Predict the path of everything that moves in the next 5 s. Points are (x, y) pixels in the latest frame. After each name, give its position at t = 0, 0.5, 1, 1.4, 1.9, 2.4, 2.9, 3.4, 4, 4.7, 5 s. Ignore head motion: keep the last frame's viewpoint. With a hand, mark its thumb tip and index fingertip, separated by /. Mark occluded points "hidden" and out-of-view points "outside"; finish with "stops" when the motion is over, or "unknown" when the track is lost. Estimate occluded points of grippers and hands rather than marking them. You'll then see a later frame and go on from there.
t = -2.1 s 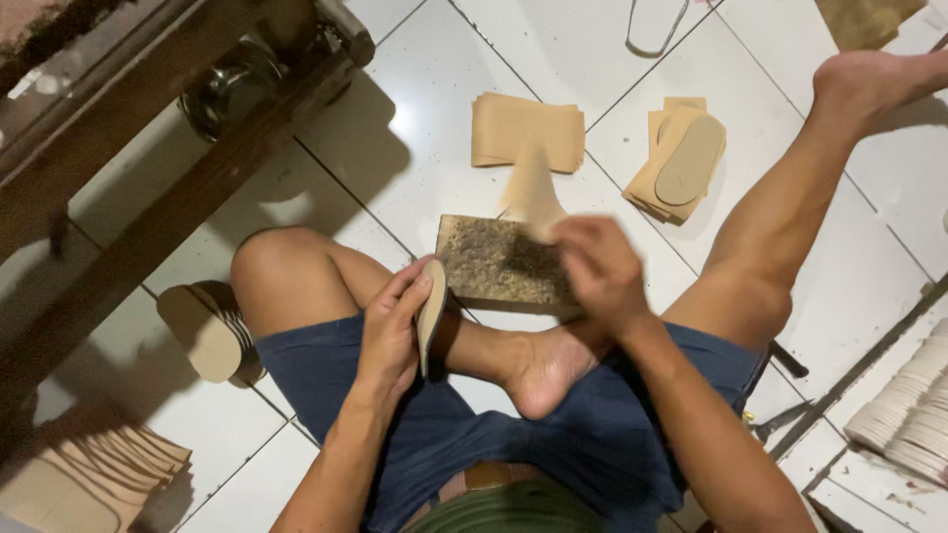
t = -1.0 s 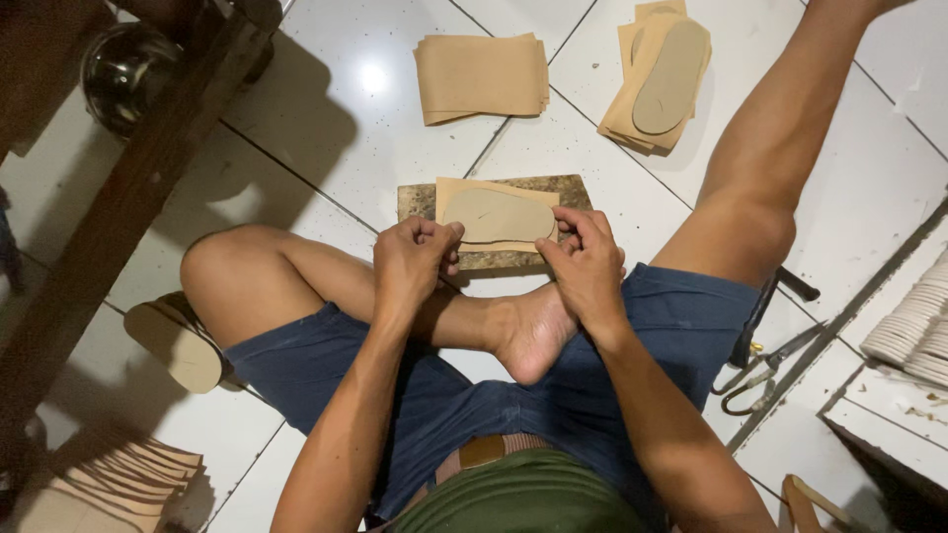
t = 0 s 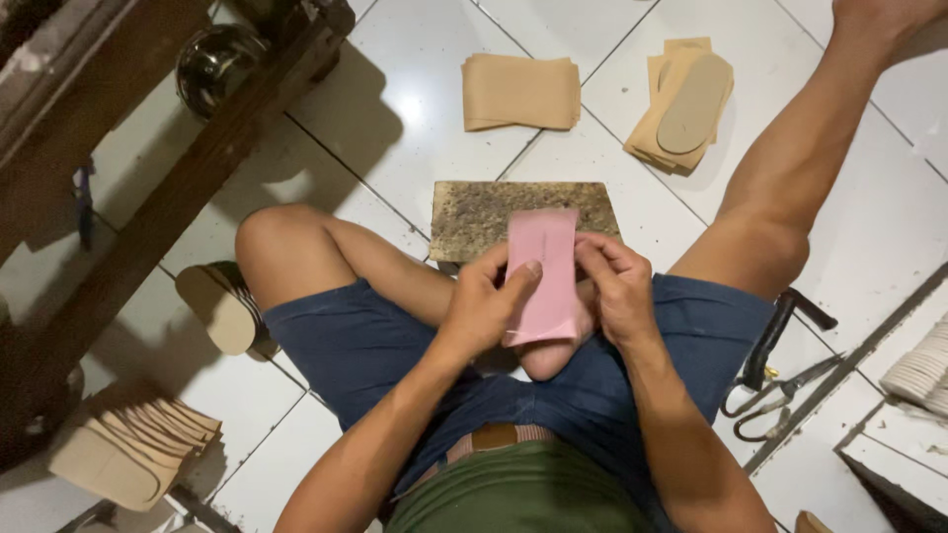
tan and pink rectangular sheet: (542, 275) (539, 295) (539, 281) (546, 289) (529, 308) (527, 274) (544, 250) (541, 255) (541, 259) (456, 270) (524, 338)
left hand: (535, 272)/(540, 252) (506, 263)/(510, 264) (533, 310)/(528, 259) (535, 317)/(529, 262) (500, 269)/(505, 261) (477, 252)/(474, 231) (536, 301)/(527, 261) (532, 306)/(527, 274) (499, 276)/(508, 278) (416, 238)/(409, 222) (535, 308)/(528, 266)
right hand: (583, 248)/(576, 239) (579, 264)/(565, 265) (564, 263)/(570, 254) (580, 273)/(588, 258) (560, 283)/(556, 272) (563, 297)/(568, 271) (562, 267)/(572, 250) (565, 274)/(565, 266) (572, 275)/(563, 275) (648, 262)/(596, 261) (555, 297)/(559, 279)

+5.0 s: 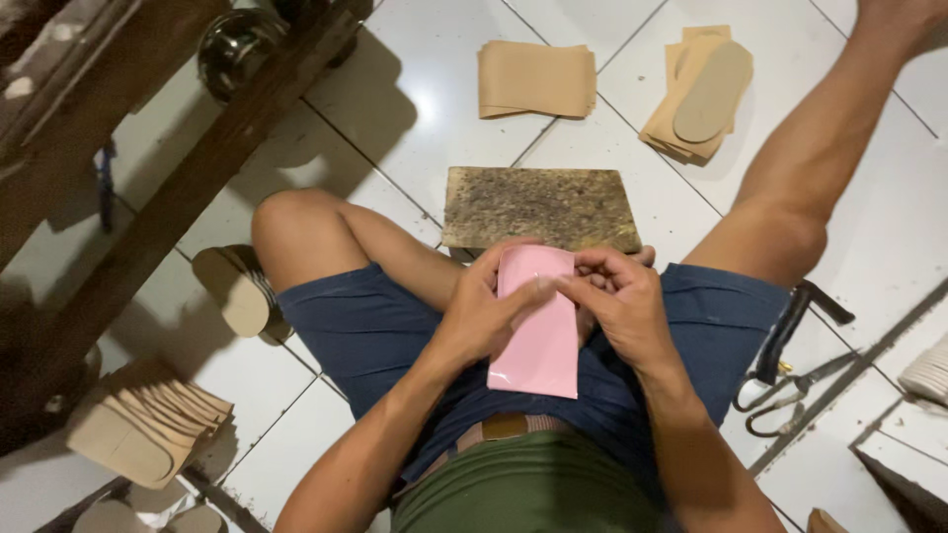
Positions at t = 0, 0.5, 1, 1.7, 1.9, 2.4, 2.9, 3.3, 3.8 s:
tan and pink rectangular sheet: (536, 321) (538, 321) (538, 314) (554, 222) (554, 228) (547, 230) (555, 250) (562, 293) (553, 289)
left hand: (548, 290)/(541, 249) (545, 312)/(543, 244) (549, 300)/(543, 241) (497, 274)/(514, 227) (479, 276)/(496, 250) (506, 248)/(523, 209) (542, 275)/(543, 250) (532, 280)/(545, 261) (520, 269)/(521, 268)
right hand: (568, 281)/(572, 264) (570, 286)/(573, 270) (561, 280)/(581, 234) (500, 227)/(504, 183) (452, 221)/(455, 155) (643, 140)/(599, 125) (600, 240)/(591, 237) (595, 251)/(575, 255) (594, 263)/(582, 267)

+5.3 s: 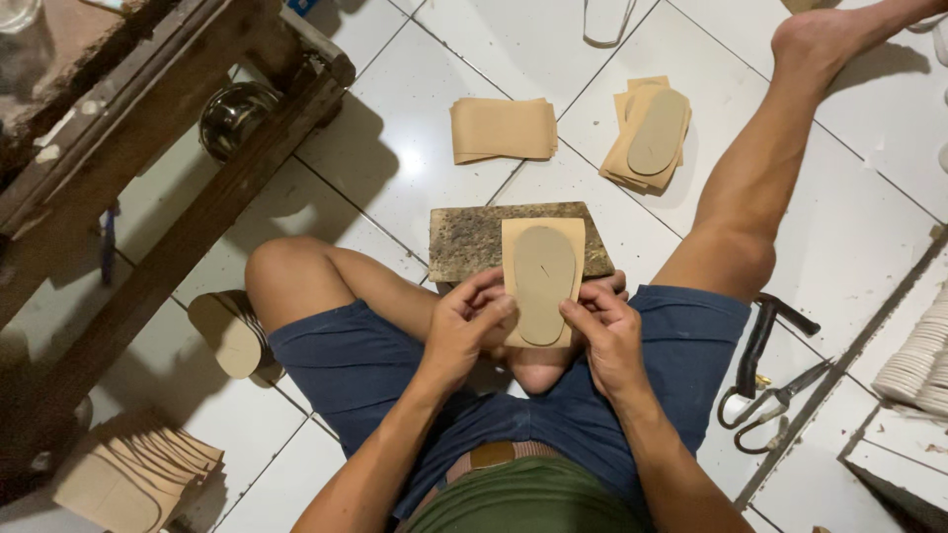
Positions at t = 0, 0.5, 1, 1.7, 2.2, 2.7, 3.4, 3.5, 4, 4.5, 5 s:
tan and pink rectangular sheet: (542, 281) (654, 214) (643, 132) stops
beige oval insole: (542, 284) (653, 214) (645, 128) stops
tan and pink rectangular sheet: (504, 129) (504, 129) (504, 129) (504, 129) (485, 121) (498, 191) (517, 241) stops
beige oval insole: (224, 335) (224, 335) (224, 335) (224, 335) (213, 319) (394, 310) (418, 289) (417, 297) (493, 289) (523, 252) (524, 252)
left hand: (506, 302)/(508, 272) (501, 300)/(504, 275) (462, 279)/(461, 263) (192, 327)/(162, 330) (218, 298)/(201, 314) (389, 275)/(398, 248) (407, 247)/(417, 234) (410, 255)/(420, 242) (453, 263)/(469, 255) (484, 256)/(479, 268) (484, 252)/(480, 266)
right hand: (566, 306)/(564, 290) (673, 248)/(679, 251) (613, 192)/(642, 157) (497, 167)/(497, 121) (487, 141)/(487, 132) (533, 189)/(520, 189) (532, 279)/(522, 248) (526, 289)/(522, 257) (525, 303)/(515, 303) (559, 259)/(570, 239) (556, 263)/(570, 243)

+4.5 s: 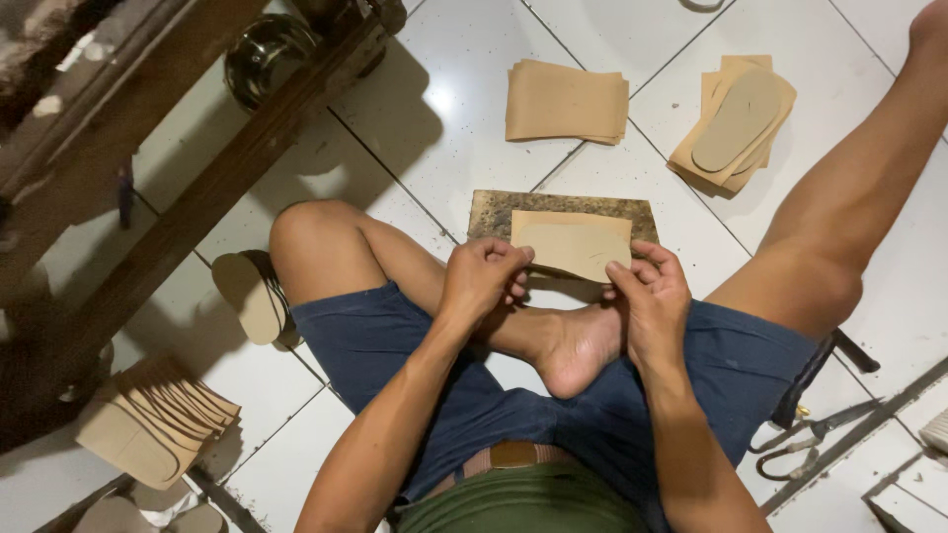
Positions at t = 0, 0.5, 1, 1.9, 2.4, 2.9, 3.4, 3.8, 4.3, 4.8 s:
tan and pink rectangular sheet: (572, 241) (572, 241) (572, 241) (582, 326) (575, 336) (569, 352) (575, 349) (567, 274) (561, 261) (591, 252)
beige oval insole: (572, 250) (572, 248) (571, 244) hidden hidden (572, 297) (588, 273) (601, 255) (617, 231) hidden
left hand: (528, 251)/(520, 262) (528, 245)/(521, 259) (530, 247)/(515, 267) (543, 298)/(546, 296) (547, 306)/(547, 286) (567, 349)/(564, 274) (577, 354)/(571, 281) (531, 268)/(498, 237) (531, 328)/(550, 281) (527, 323)/(546, 285)
right hand: (613, 266)/(628, 243) (607, 267)/(625, 246) (603, 267)/(638, 232) (610, 304)/(602, 296) (602, 305)/(592, 303) (593, 323)/(601, 320) (601, 322)/(616, 303) (606, 276)/(617, 252) (551, 299)/(567, 260) (533, 272)/(525, 214)

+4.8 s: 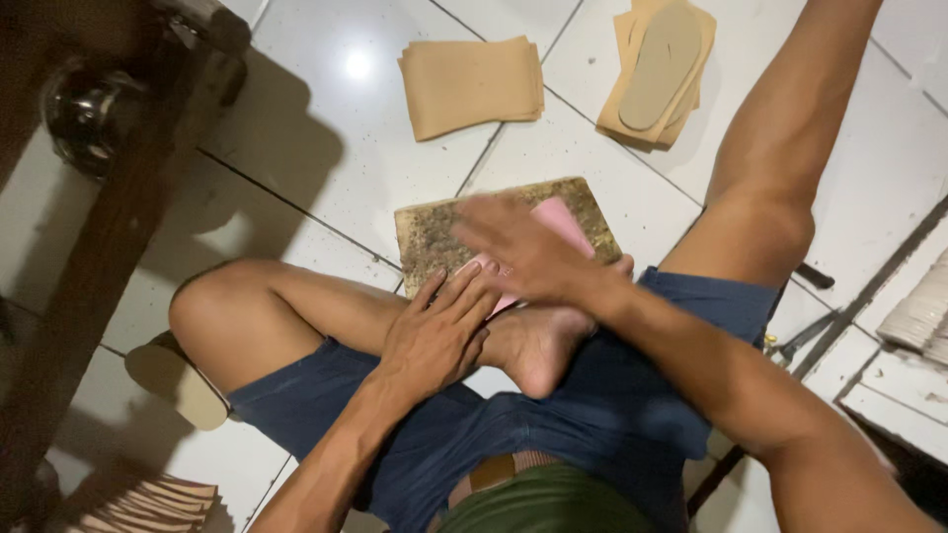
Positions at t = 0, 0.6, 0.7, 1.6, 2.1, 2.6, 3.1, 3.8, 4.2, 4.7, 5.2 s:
tan and pink rectangular sheet: (533, 252) (525, 247) (524, 244) (532, 240) (518, 324) (505, 288) (824, 52) (653, 56) stops
beige oval insole: hidden hidden hidden hidden (517, 314) (504, 280) (809, 53) (658, 47) stops
tan and pink rectangular sheet: (471, 84) (471, 84) (471, 84) (471, 84) (471, 84) (471, 84) (471, 84) (471, 84) (471, 84) (439, 71) (477, 46)
beige oval insole: (175, 386) (175, 386) (175, 386) (175, 386) (175, 386) (175, 386) (175, 386) (175, 386) (175, 386) (148, 369) (202, 394)
left hand: (485, 337)/(495, 293) (524, 351)/(510, 288) (526, 352)/(510, 294) (510, 348)/(517, 337) (476, 341)/(507, 326) (484, 323)/(491, 300) (471, 315)/(480, 289) (300, 320)/(299, 297) (79, 450)/(65, 434) (153, 353)/(117, 370) (190, 381)/(173, 348)
right hand: (478, 285)/(454, 227) (556, 292)/(546, 288) (538, 283)/(532, 292) (566, 298)/(558, 297) (579, 339)/(570, 311) (584, 321)/(548, 314) (845, 226)/(861, 205) (561, 172)/(582, 125) (449, 137)/(434, 98) (431, 120)/(446, 108) (483, 40)/(478, 51)

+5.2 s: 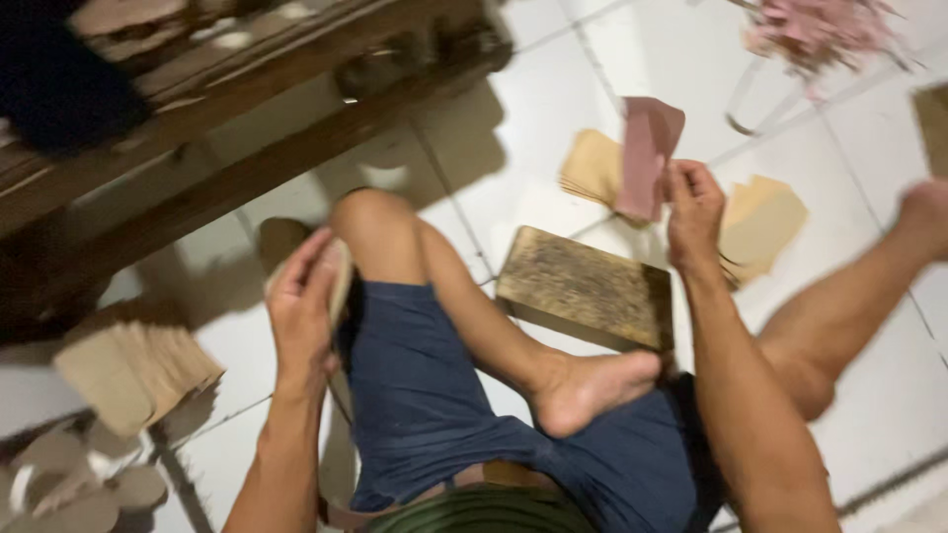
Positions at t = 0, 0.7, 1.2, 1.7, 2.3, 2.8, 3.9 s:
tan and pink rectangular sheet: (647, 158) (598, 278) (602, 304) (602, 304) (602, 304) (598, 313) (597, 362)
beige oval insole: (320, 281) (507, 291) (577, 324) (595, 306) (595, 307) (594, 314) hidden
left hand: (332, 263)/(329, 235) (523, 258)/(531, 246) (553, 305)/(540, 299) (561, 299)/(546, 310) (560, 301)/(538, 306) (588, 334)/(631, 306) (581, 382)/(585, 344)
right hand: (669, 154)/(658, 159) (636, 328)/(640, 302) (595, 358)/(602, 336) (622, 339)/(643, 323) (621, 345)/(647, 321) (653, 338)/(670, 318) (640, 354)/(633, 340)

